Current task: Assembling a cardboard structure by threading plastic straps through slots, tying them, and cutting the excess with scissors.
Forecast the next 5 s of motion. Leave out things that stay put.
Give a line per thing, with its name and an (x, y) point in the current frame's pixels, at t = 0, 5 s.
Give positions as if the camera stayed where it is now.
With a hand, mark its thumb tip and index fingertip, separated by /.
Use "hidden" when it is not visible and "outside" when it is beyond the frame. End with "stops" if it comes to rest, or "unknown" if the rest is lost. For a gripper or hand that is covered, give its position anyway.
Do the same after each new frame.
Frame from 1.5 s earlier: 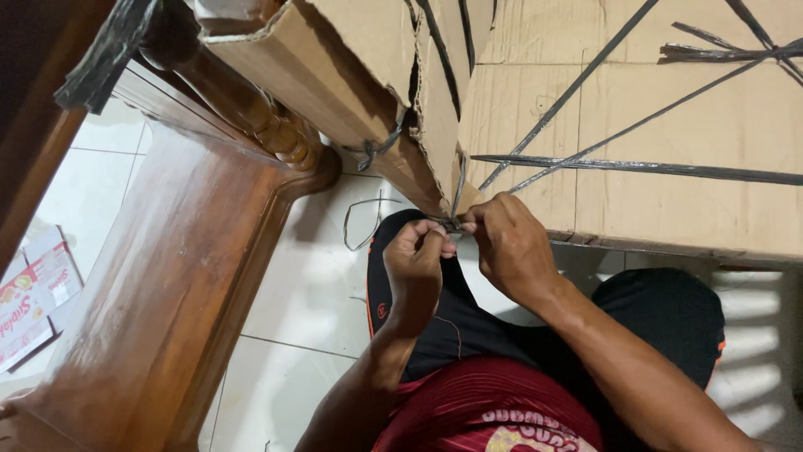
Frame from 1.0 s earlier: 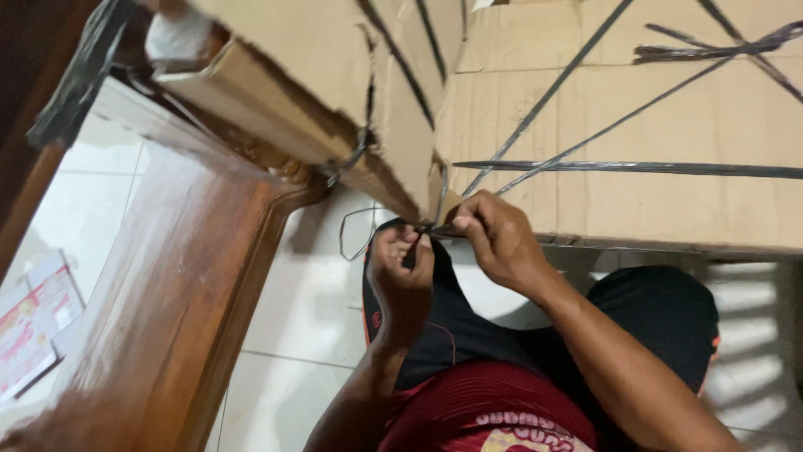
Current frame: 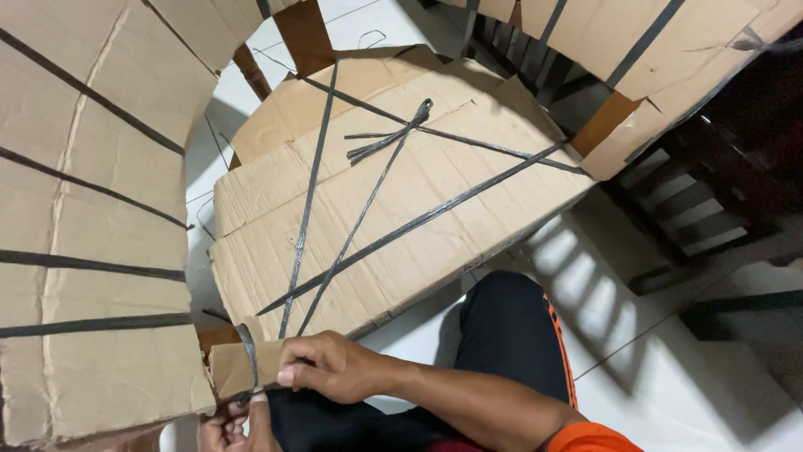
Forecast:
gray plastic tie strap with knot: (253, 374) (206, 379)

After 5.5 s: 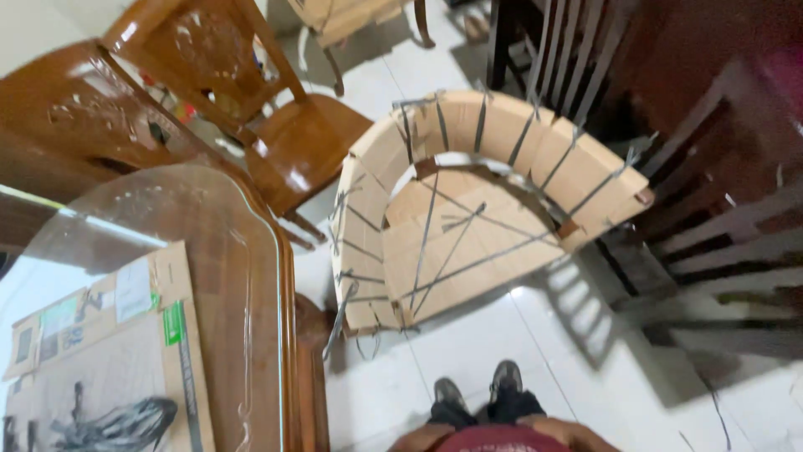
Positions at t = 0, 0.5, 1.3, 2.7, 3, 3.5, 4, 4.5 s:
long gray plastic strap: hidden outside outside outside outside (504, 296) (467, 309) (431, 290)
right hand: (518, 405)/(508, 411) (520, 431)/(519, 426) (717, 381)/(708, 376) outside (763, 365)/(757, 355) (514, 309)/(515, 314) (544, 308)/(544, 314) (477, 313)/(465, 287)

